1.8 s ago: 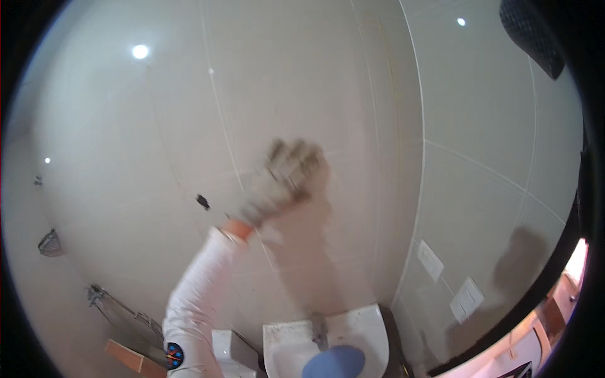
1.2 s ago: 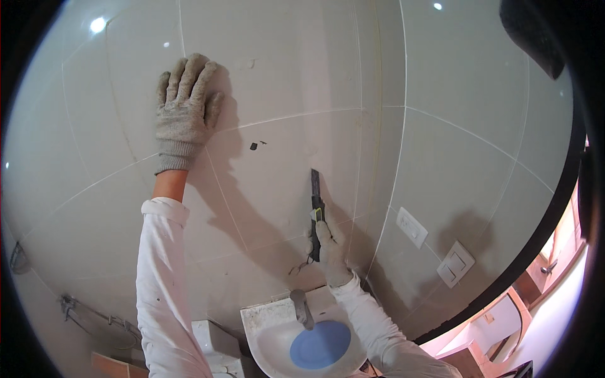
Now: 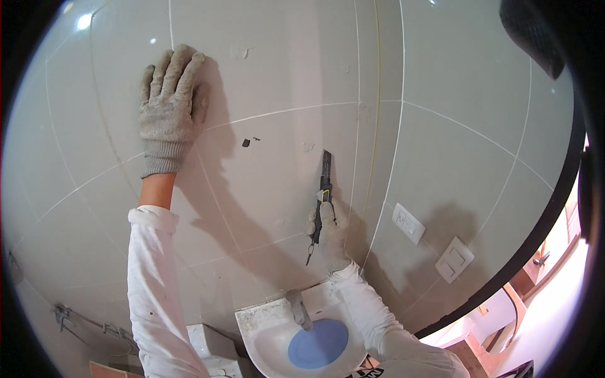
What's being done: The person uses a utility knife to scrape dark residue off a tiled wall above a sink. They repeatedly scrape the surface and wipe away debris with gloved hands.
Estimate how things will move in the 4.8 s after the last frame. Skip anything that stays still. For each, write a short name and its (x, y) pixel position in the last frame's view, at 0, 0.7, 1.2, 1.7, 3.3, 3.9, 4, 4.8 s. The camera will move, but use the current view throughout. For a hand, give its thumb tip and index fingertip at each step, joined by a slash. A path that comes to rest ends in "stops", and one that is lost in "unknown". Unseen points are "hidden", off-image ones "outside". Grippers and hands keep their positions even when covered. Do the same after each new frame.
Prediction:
black and yellow utility knife: (324, 196) (313, 207) (310, 183) (313, 202) (319, 197) (318, 188) stops
left hand: (200, 83)/(200, 54) (208, 88)/(197, 56) (244, 151)/(220, 105) (241, 150)/(222, 110) (241, 143)/(222, 106) (240, 141)/(222, 105) stops
right hand: (320, 201)/(314, 201) (314, 213)/(306, 212) (314, 189)/(303, 190) (317, 208)/(307, 208) (323, 205)/(312, 204) (316, 199)/(310, 196) (315, 202)/(310, 198) (318, 199)/(315, 203)

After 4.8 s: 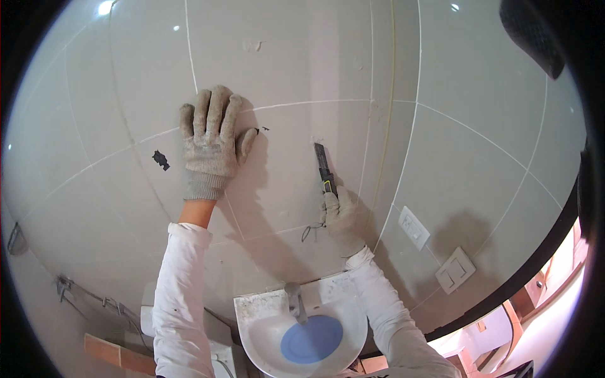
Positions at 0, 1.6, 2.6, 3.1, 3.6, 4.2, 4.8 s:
black and yellow utility knife: (328, 185) (468, 338) hidden hidden hidden (341, 324) (341, 324)
left hand: (248, 130)/(234, 96) (178, 349)/(161, 343) unknown
right hand: (327, 193)/(323, 197) (473, 347)/(450, 347) (378, 257)/(363, 232) (378, 254)/(360, 226) (391, 261)/(384, 227) (331, 337)/(328, 322) (332, 332)/(328, 321)

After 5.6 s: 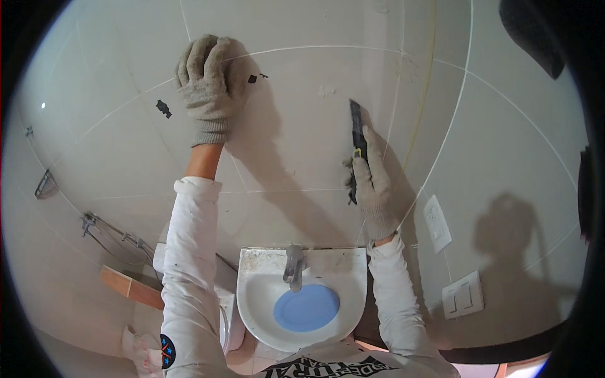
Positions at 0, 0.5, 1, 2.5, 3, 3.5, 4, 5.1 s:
black and yellow utility knife: (359, 150) (349, 140) (344, 143) (349, 144) (347, 151) (343, 143) (334, 148) (339, 141)
left hand: (238, 65)/(226, 41) (337, 149)/(360, 125) (331, 146)/(353, 123) (328, 153)/(350, 130) (327, 150)/(348, 130) (324, 146)/(347, 124) (312, 146)/(334, 127) (326, 138)/(353, 120)
right hand: (358, 163)/(363, 135) (346, 153)/(350, 126) (346, 157)/(348, 126) (341, 154)/(356, 123) (340, 157)/(349, 130) (335, 155)/(347, 130) (329, 157)/(337, 133) (331, 153)/(347, 126)

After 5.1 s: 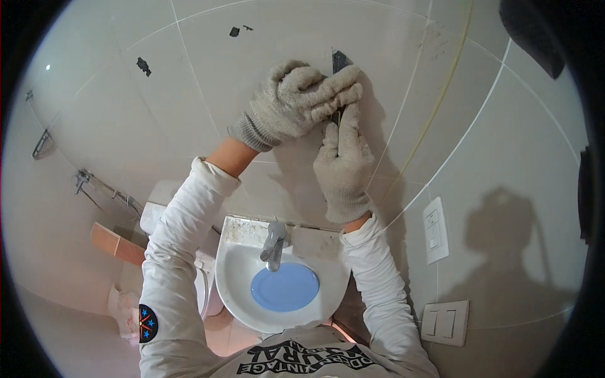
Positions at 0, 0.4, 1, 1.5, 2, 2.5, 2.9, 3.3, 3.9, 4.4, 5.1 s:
black and yellow utility knife: (337, 114) (330, 109) (336, 125) (322, 123) (335, 119) (327, 123) (326, 113) (346, 121) (357, 105) (344, 96) (340, 107)
left hand: (323, 109)/(358, 92) (319, 106)/(343, 86) (332, 119)/(364, 96) (323, 118)/(343, 94) (343, 115)/(360, 83) (324, 117)/(345, 91) (326, 106)/(343, 80) (299, 69)/(291, 22) (314, 101)/(344, 84) (316, 111)/(334, 95) (318, 117)/(333, 103)
right hand: (327, 127)/(349, 98) (326, 128)/(339, 93) (318, 136)/(340, 110) (320, 137)/(335, 104) (324, 129)/(345, 98) (316, 133)/(334, 105) (320, 130)/(334, 97) (331, 130)/(350, 104) (346, 117)/(364, 83) (343, 121)/(350, 76) (337, 130)/(347, 87)

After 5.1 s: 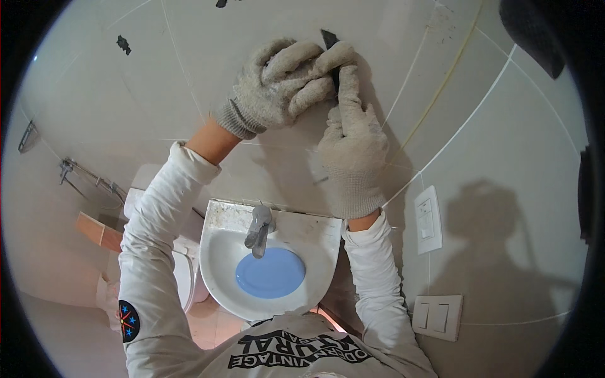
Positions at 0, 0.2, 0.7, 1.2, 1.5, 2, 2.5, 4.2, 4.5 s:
black and yellow utility knife: (336, 85) (321, 84) (312, 79) (312, 72) (328, 76) (324, 82) (328, 94) (297, 81) (290, 99)
left hand: (311, 95)/(328, 80) (304, 97)/(319, 85) (299, 91)/(310, 74) (293, 83)/(306, 72) (305, 84)/(318, 74) (304, 86)/(315, 74) (304, 95)/(316, 82) (292, 74)/(297, 65) (239, 38)/(239, 9)
right hand: (331, 109)/(346, 64) (327, 115)/(337, 69) (318, 106)/(327, 63) (309, 105)/(328, 59) (308, 104)/(336, 60) (309, 104)/(331, 60) (311, 110)/(341, 75) (278, 105)/(307, 67) (267, 116)/(302, 84)

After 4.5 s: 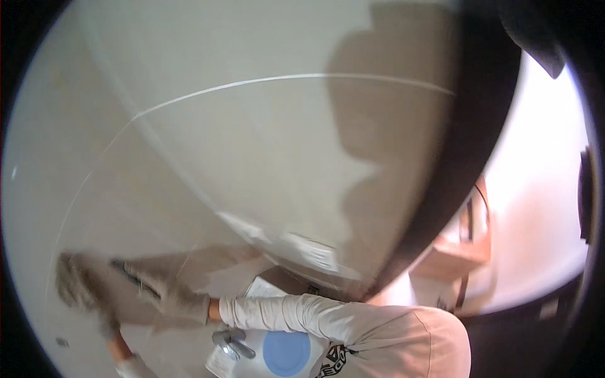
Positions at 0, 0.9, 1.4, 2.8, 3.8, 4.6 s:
black and yellow utility knife: (138, 280) (358, 368) (376, 355) (468, 325) (465, 312) (462, 318)
left hand: (94, 278)/(77, 265) (112, 273)/(99, 258) (301, 356)/(306, 342) unknown
right hand: (142, 299)/(132, 267) (353, 374)/(353, 358) (371, 366)/(373, 349) (467, 329)/(466, 320) (464, 317)/(462, 309) (462, 322)/(460, 312)

